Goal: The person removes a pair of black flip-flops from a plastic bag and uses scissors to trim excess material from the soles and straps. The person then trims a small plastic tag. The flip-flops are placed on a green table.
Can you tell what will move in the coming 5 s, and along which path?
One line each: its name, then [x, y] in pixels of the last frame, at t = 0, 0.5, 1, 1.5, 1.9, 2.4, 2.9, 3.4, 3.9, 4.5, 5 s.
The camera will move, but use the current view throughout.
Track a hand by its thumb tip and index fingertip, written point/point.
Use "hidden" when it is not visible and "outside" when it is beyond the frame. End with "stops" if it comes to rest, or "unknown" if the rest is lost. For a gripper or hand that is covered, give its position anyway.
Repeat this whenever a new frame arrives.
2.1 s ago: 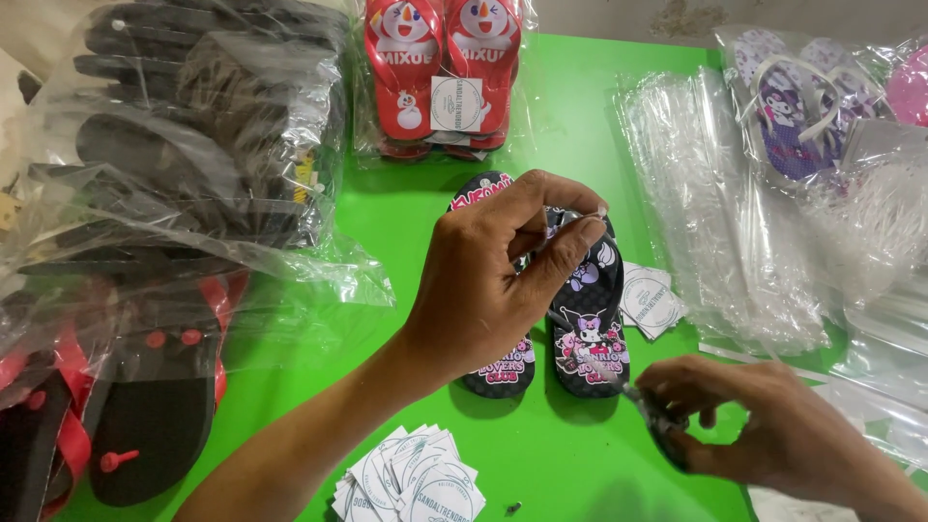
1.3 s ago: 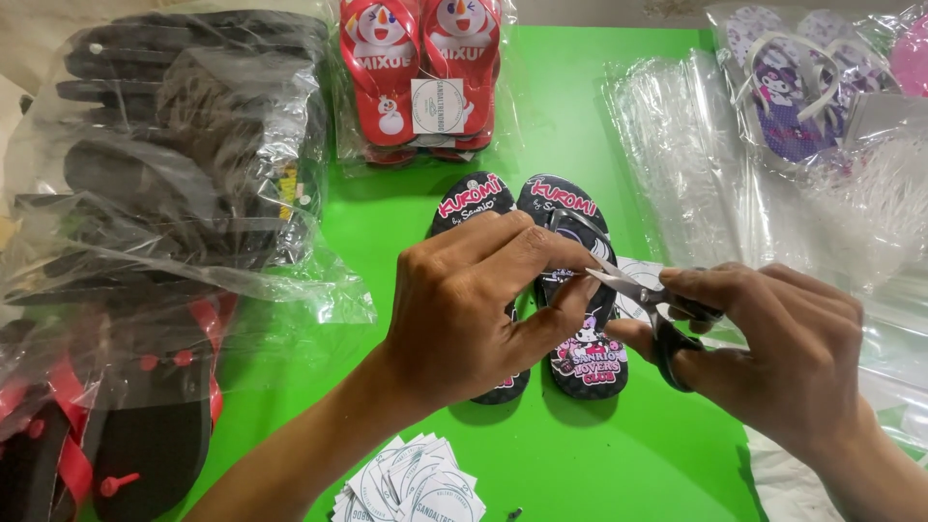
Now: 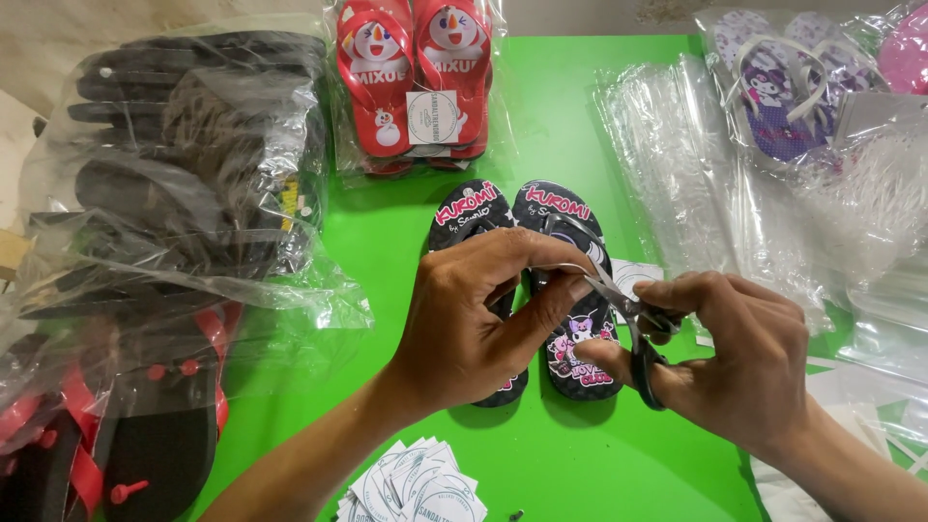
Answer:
black-handled scissors: [632, 312] [633, 316] [637, 312] [627, 323] [626, 325] [635, 315] [677, 334] [689, 317] [703, 316] [638, 307] [638, 309]
thin clear plastic tag fastener: [574, 268] [574, 269] [571, 265] [561, 274] [553, 276] [578, 268] [548, 323] [590, 318] [628, 313] [585, 288] [588, 289]
left hand: [585, 278]/[589, 274] [587, 291]/[589, 282] [582, 283]/[587, 281] [573, 299]/[579, 289] [572, 305]/[574, 297] [587, 280]/[589, 276] [580, 257]/[582, 262] [590, 279]/[593, 277] [617, 313]/[607, 315] [585, 300]/[570, 307] [582, 296]/[574, 304]
right hand: [584, 366]/[653, 301] [579, 365]/[659, 317] [592, 374]/[653, 299] [589, 373]/[648, 320] [589, 369]/[649, 329] [590, 385]/[647, 303] [617, 378]/[646, 297] [618, 348]/[653, 292] [628, 334]/[675, 280] [596, 317]/[632, 287] [600, 318]/[646, 310]

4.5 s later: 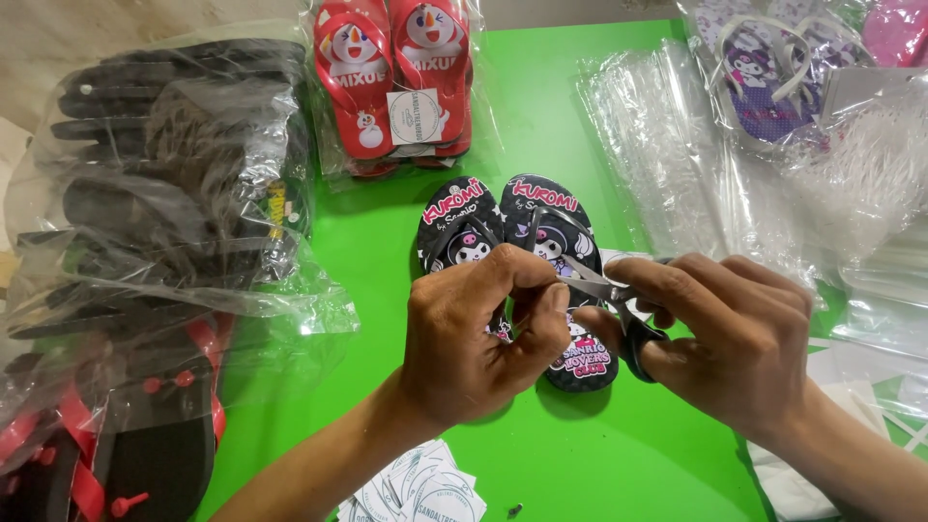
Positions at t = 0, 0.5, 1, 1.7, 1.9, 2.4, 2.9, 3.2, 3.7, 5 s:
black-handled scissors: [619, 297] [619, 300] [697, 280] [693, 304] [692, 303] [680, 313] [685, 310] [698, 300] [643, 347] [636, 301]
thin clear plastic tag fastener: [560, 281] [562, 282] [592, 284] [602, 307] [601, 307] [601, 301] [592, 286] [610, 302] [597, 292] [541, 233]
left hand: [560, 293]/[546, 301] [556, 290]/[550, 298] [574, 288]/[569, 293] [594, 305]/[572, 320] [594, 310]/[578, 320] [593, 296]/[589, 296] [598, 295]/[590, 263] [598, 304]/[576, 296] [594, 307]/[596, 302] [539, 279]/[549, 273]
right hand: [579, 310]/[612, 277] [582, 310]/[628, 300] [624, 318]/[631, 262] [617, 314]/[634, 272] [617, 314]/[627, 274] [606, 324]/[621, 278] [612, 315]/[638, 276] [621, 304]/[650, 267] [636, 352]/[623, 301] [599, 339]/[614, 278]

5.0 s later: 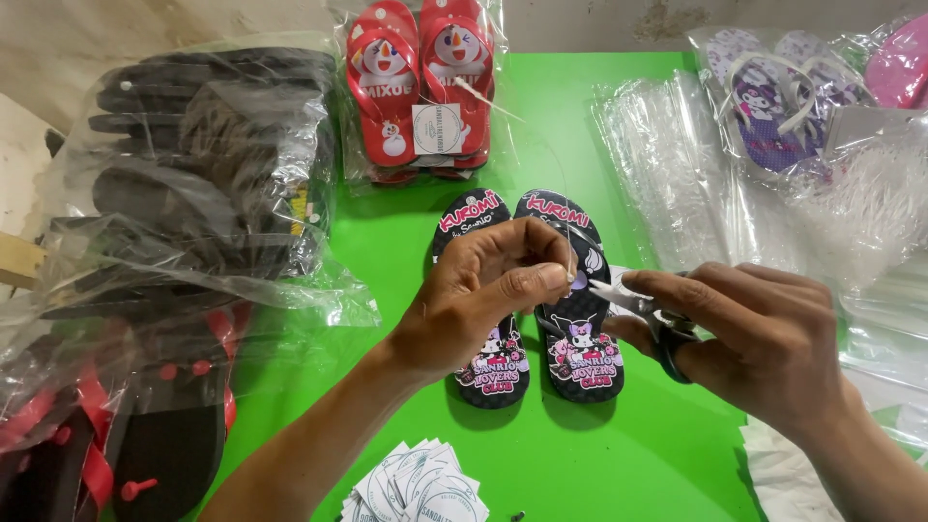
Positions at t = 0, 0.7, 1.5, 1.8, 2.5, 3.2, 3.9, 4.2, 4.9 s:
black-handled scissors: [647, 309] [641, 312] [644, 322] [646, 320] [655, 305] [695, 278] [682, 271] [641, 303] [644, 318]
thin clear plastic tag fastener: [563, 239] [583, 269] [578, 263] [575, 249] [583, 252] [607, 275] [581, 283] [559, 266] [583, 272]
left hand: [559, 281]/[568, 277] [578, 297]/[584, 298] [579, 296]/[586, 298] [582, 296]/[588, 297] [590, 289]/[589, 292] [610, 302]/[601, 295] [579, 279]/[579, 282] [559, 268]/[559, 271] [573, 264]/[570, 276]
right hand: [610, 345]/[627, 286] [605, 339]/[628, 290] [595, 352]/[638, 307] [600, 343]/[647, 309] [593, 309]/[619, 265] [629, 283]/[652, 237] [609, 307]/[622, 251] [611, 365]/[629, 290] [613, 366]/[645, 311]

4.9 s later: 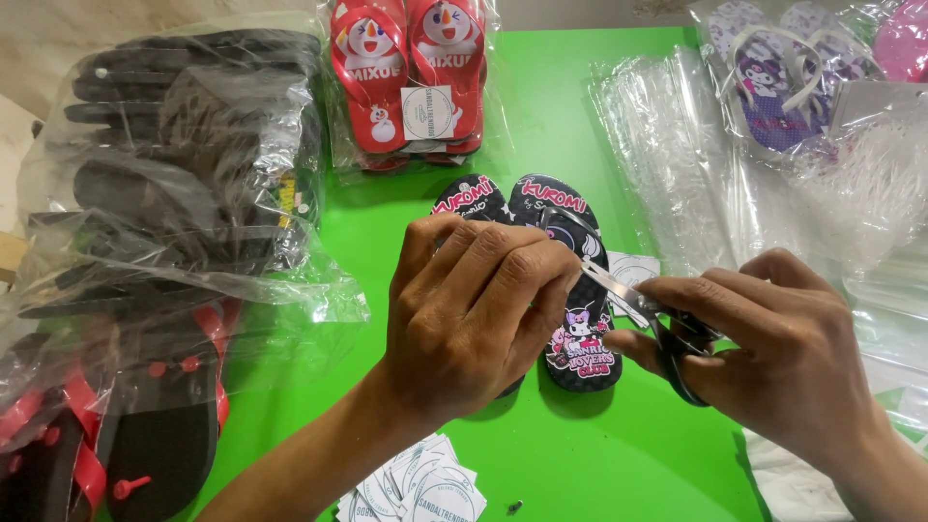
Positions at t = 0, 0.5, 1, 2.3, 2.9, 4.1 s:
black-handled scissors: [645, 307] [645, 308] [643, 309] [633, 333] [637, 309] [636, 326]
thin clear plastic tag fastener: [581, 264] [584, 263] [578, 266] [567, 277] [587, 284] [587, 307]
left hand: [571, 256]/[567, 267] [573, 260]/[571, 270] [569, 255]/[561, 266] [544, 267]/[545, 306] [581, 277]/[578, 274] [595, 318]/[602, 310]
right hand: [613, 357]/[646, 300] [612, 354]/[653, 305] [610, 364]/[647, 306] [589, 378]/[627, 330] [584, 363]/[626, 297] [589, 353]/[648, 315]

